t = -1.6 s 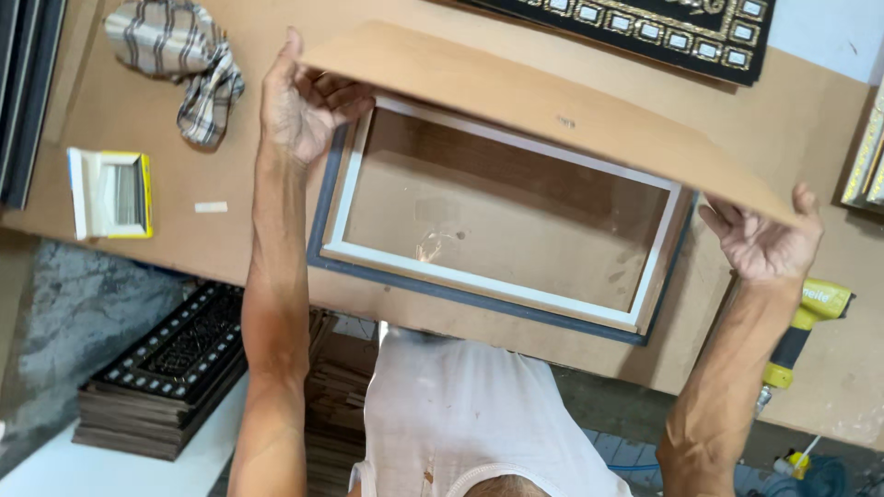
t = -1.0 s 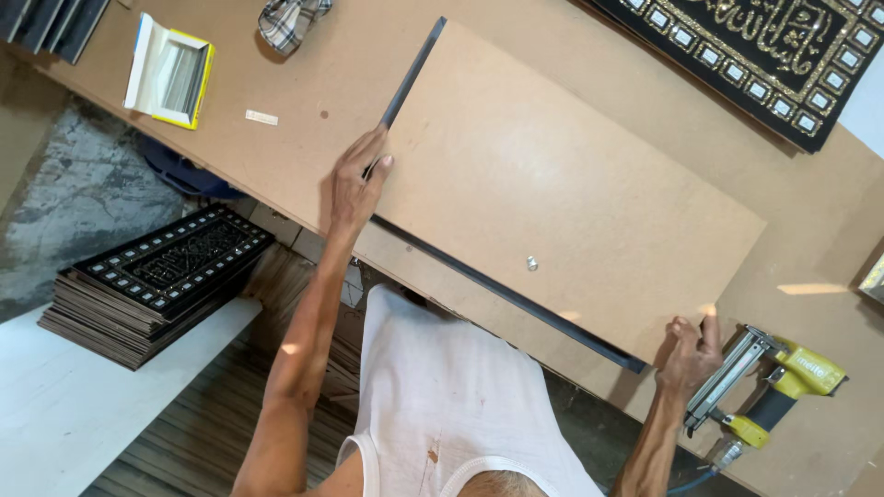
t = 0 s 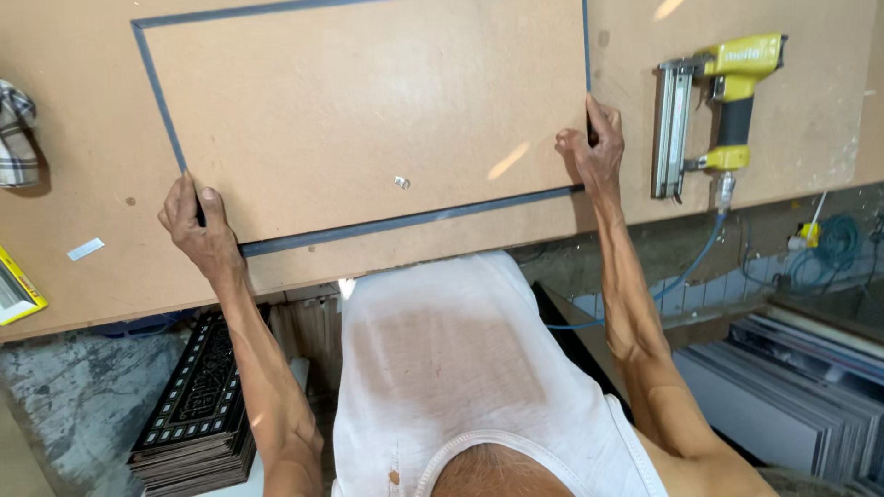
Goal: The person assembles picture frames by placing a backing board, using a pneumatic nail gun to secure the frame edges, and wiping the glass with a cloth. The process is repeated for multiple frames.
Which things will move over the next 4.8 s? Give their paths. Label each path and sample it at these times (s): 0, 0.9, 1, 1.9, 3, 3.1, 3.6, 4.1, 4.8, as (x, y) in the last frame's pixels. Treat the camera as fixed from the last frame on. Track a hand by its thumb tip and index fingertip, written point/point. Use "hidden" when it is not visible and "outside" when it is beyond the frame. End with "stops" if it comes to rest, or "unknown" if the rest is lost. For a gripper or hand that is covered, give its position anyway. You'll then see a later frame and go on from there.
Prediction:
brown backing board: (387, 110) (398, 136) (398, 135) (399, 129) (390, 104) (389, 101) (392, 111) (378, 108) (381, 104)
left hand: (212, 187)/(192, 173) (238, 195)/(192, 176) (244, 196)/(196, 176) (279, 252)/(206, 189) (401, 220)/(401, 183) (402, 219)/(401, 182) (421, 211)/(423, 178) (492, 191)/(506, 168) (380, 208)/(395, 184)
right hand: (568, 129)/(586, 92) (568, 187)/(587, 117) (569, 185)/(587, 116) (576, 185)/(592, 123) (369, 67)/outside (368, 64)/outside (419, 53)/outside (483, 50)/outside (389, 56)/outside

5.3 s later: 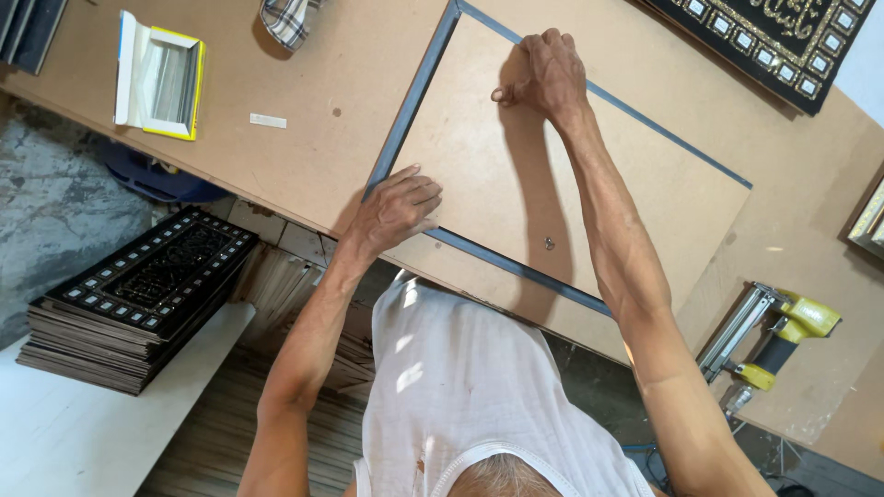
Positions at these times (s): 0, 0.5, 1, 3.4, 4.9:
brown backing board: (550, 168) (559, 188) (537, 187) hidden (517, 192)
yellow pneumatic nail gun: (771, 338) (771, 338) (771, 338) (703, 386) (794, 295)
left hand: (432, 227)/(438, 198) (422, 231)/(434, 188) (592, 199)/(611, 157) unknown
right hand: (486, 97)/(520, 35) (484, 90)/(520, 39) (624, 298)/(655, 294) (688, 423)/(694, 382) (753, 324)/(751, 301)

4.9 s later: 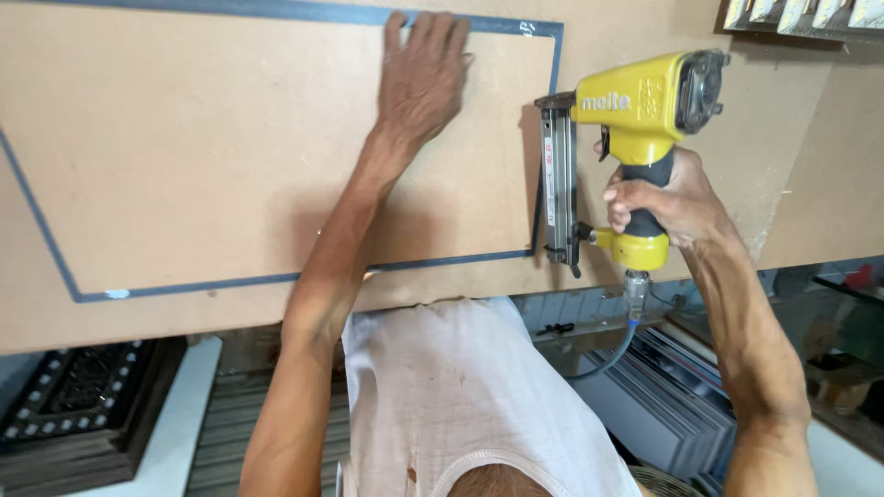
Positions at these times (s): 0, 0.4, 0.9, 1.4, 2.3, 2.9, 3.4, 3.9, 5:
brown backing board: (297, 152) (309, 158) (297, 149) (265, 145) (244, 147) (242, 146) (199, 149) (197, 154) (192, 167)
yellow pneumatic nail gun: (628, 152) (597, 107) (602, 95) (480, 86) (338, 70) (204, 22) (143, 53) (85, 51) (141, 212)
left hand: (465, 58)/(460, 23) (120, 65)/(96, 33) (122, 68)/(91, 39) (127, 67)/(83, 32) (187, 89)/(97, 14) (228, 87)/(131, 8) (147, 115)/(49, 61) (142, 135)/(93, 111) (179, 230)/(153, 222)
right hand: (611, 195)/(607, 163) (584, 142)/(578, 103) (589, 137)/(586, 99) (471, 151)/(469, 105) (343, 155)/(338, 95) (231, 121)/(216, 58) (187, 146)/(166, 90) (129, 141)/(116, 92) (184, 283)/(162, 233)

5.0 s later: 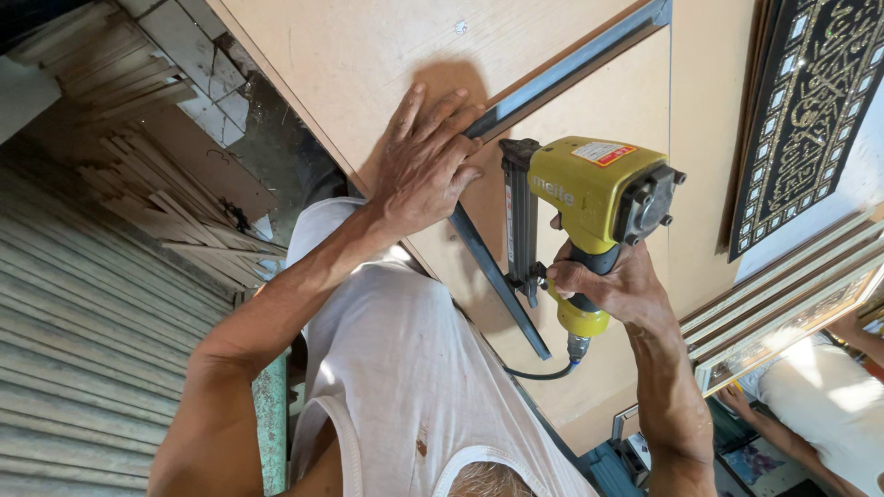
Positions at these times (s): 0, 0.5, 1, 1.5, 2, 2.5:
brown backing board: (587, 207) (584, 210) (587, 217) (544, 240) (529, 235) (526, 236)
yellow pneumatic nail gun: (580, 221) (525, 300) (510, 311) (506, 362) (497, 360) (509, 372)
left hand: (479, 177)/(472, 152) (460, 183)/(490, 191) (453, 179)/(491, 191) (491, 268)/(516, 263) (486, 280)/(516, 274) (487, 280)/(515, 272)
right hand: (551, 278)/(558, 230) (494, 343)/(502, 335) (477, 347)/(485, 335) (474, 387)/(479, 383) (464, 385)/(473, 377) (475, 394)/(491, 369)

